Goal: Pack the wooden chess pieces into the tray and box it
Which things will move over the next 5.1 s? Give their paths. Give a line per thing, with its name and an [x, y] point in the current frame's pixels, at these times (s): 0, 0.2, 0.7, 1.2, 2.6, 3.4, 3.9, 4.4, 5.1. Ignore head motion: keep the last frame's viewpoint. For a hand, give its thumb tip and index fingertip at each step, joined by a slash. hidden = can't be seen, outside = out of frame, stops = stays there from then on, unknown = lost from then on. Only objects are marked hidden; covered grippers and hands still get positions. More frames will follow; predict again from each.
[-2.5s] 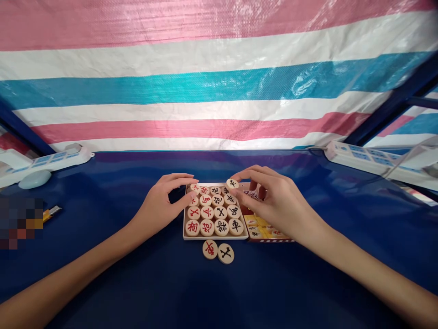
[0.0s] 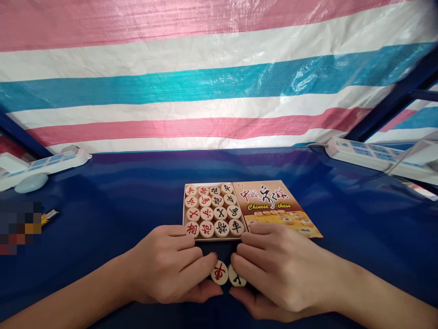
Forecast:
wooden piece with red chariot character: [219, 272] [217, 256] [213, 227] [210, 216] [207, 216] [206, 222] [208, 226] stops
wooden piece with black advisor character: [237, 276] [235, 264] [230, 221] [226, 215] [223, 214] [225, 222] [227, 227] stops
left hand: [218, 283]/[217, 260] [213, 264]/[219, 244] [205, 236]/[210, 218] [204, 222]/[209, 205] [204, 222]/[208, 209] [210, 231]/[206, 214] [212, 235]/[209, 217] [214, 239]/[212, 220] [212, 238]/[216, 219]
right hand: [235, 284]/[252, 282] [231, 276]/[243, 266] [236, 232]/[231, 212] [233, 224]/[223, 202] [233, 226]/[226, 207] [236, 233]/[231, 214] [233, 239]/[232, 219] stops

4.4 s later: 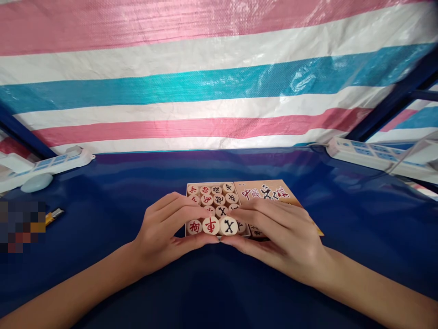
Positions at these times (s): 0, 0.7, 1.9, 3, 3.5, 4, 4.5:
Chinese chess box lid: [271, 196] [271, 196] [271, 196] [271, 196] [271, 196] [270, 209] [271, 190]
wooden piece with red chariot character: [211, 226] [210, 224] [205, 189] stops
wooden piece with black advisor character: [229, 227] [228, 226] [221, 186] [216, 188] stops
left hand: [216, 236]/[214, 217] [214, 235]/[218, 216] [201, 191]/[210, 187] [197, 194]/[209, 190] [191, 196]/[204, 192] [189, 198]/[201, 196] [192, 207]/[205, 204]
right hand: [232, 237]/[232, 217] [233, 236]/[232, 216] [226, 194]/[217, 180] [251, 181]/[243, 174] [252, 193]/[240, 178] [261, 238]/[240, 180] [268, 227]/[252, 164]

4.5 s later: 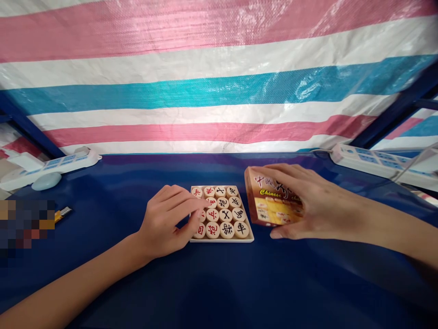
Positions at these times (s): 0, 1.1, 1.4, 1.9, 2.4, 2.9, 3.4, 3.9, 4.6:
Chinese chess box lid: [276, 196] [232, 187] [227, 184] [224, 196] [221, 201] [222, 212] stops
left hand: [197, 210]/[210, 208] [200, 225]/[207, 202] [194, 217]/[200, 175] [191, 231]/[191, 158] [189, 240]/[195, 171] [193, 248]/[199, 177] [195, 254]/[207, 190] [195, 249]/[208, 186] [198, 210]/[202, 186]
right hand: [272, 232]/[256, 169] [247, 229]/[269, 153] [245, 226]/[266, 152] [247, 236]/[259, 159] [248, 242]/[243, 173] [247, 227]/[234, 189] [245, 233]/[231, 191] [246, 236]/[231, 190] [244, 224]/[231, 188]

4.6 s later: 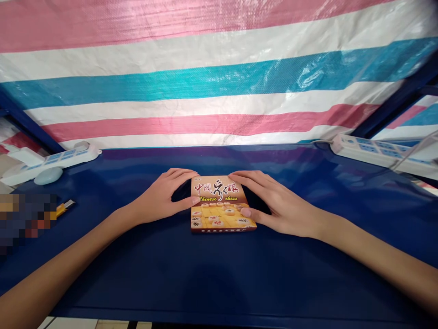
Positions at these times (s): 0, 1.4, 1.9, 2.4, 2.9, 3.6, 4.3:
Chinese chess box lid: [222, 203] [220, 203] [222, 203] [221, 203] [220, 203] [220, 203] [224, 193]
left hand: [199, 200]/[203, 178] [188, 239]/[198, 177] [190, 239]/[200, 179] [189, 240]/[198, 175] [190, 239]/[199, 177] [191, 240]/[199, 177] [194, 230]/[197, 163]
right hand: [243, 213]/[231, 179] [261, 237]/[240, 177] [256, 237]/[238, 177] [256, 237]/[239, 176] [255, 237]/[238, 176] [254, 237]/[238, 176] [259, 232]/[247, 160]

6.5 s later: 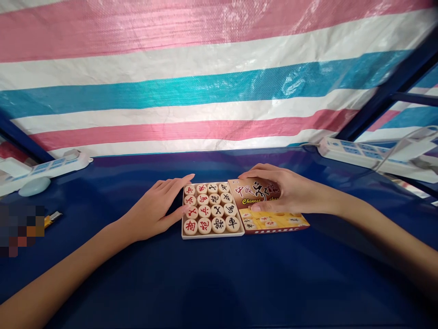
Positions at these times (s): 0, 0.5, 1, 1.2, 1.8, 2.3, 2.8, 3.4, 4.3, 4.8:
wooden piece with red elephant character: [190, 227] [190, 227] [190, 227] [190, 227] [190, 227] [191, 226] [200, 245] [209, 253] [208, 247] [208, 247]
wooden piece with black chariot character: [232, 224] [232, 224] [232, 224] [232, 224] [232, 224] [233, 224] [234, 228] [224, 251] [223, 246] [223, 246]
left hand: [189, 206]/[196, 178] [188, 202]/[195, 177] [184, 197]/[191, 177] [182, 199]/[183, 197] [196, 236]/[184, 223] [195, 229]/[184, 226] [202, 257]/[196, 236] [208, 265]/[184, 262] [205, 234]/[200, 222] [205, 237]/[200, 225]
right hand: [258, 211]/[241, 181] [256, 211]/[241, 182] [254, 208]/[242, 181] [251, 200]/[242, 181] [240, 231]/[237, 218] [238, 229]/[236, 218] [242, 238]/[237, 225] [234, 259]/[246, 258] [228, 232]/[227, 224] [226, 231]/[235, 231]

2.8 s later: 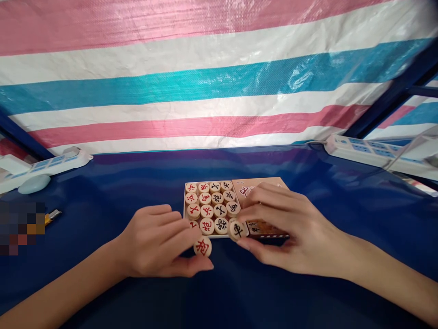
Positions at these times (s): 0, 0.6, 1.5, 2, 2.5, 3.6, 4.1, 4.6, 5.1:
wooden piece with red elephant character: [203, 247] [211, 255] [210, 248] stops
wooden piece with black chariot character: [238, 229] [227, 252] [226, 248] stops
wooden piece with red character: [207, 226] [207, 226] [207, 226] [206, 226] [207, 225] [204, 237] [195, 255] [196, 249] [192, 249]
wooden piece with black general character: [221, 226] [221, 226] [221, 226] [221, 226] [221, 225] [225, 226] [245, 255] [241, 246] [239, 246]
left hand: [204, 259]/[198, 237] [210, 267]/[185, 264] [207, 235]/[202, 222] [208, 238]/[202, 225] [206, 233]/[200, 222] [203, 244]/[202, 229] [203, 266]/[189, 253] [205, 265]/[181, 257] [192, 214]/[186, 206]
right hand: [246, 240]/[241, 226] [237, 261]/[250, 260] [231, 233]/[230, 225] [230, 232]/[239, 232] [228, 231]/[239, 231] [236, 235]/[233, 222] [249, 263]/[260, 261] [244, 258]/[257, 259] [248, 215]/[247, 211]

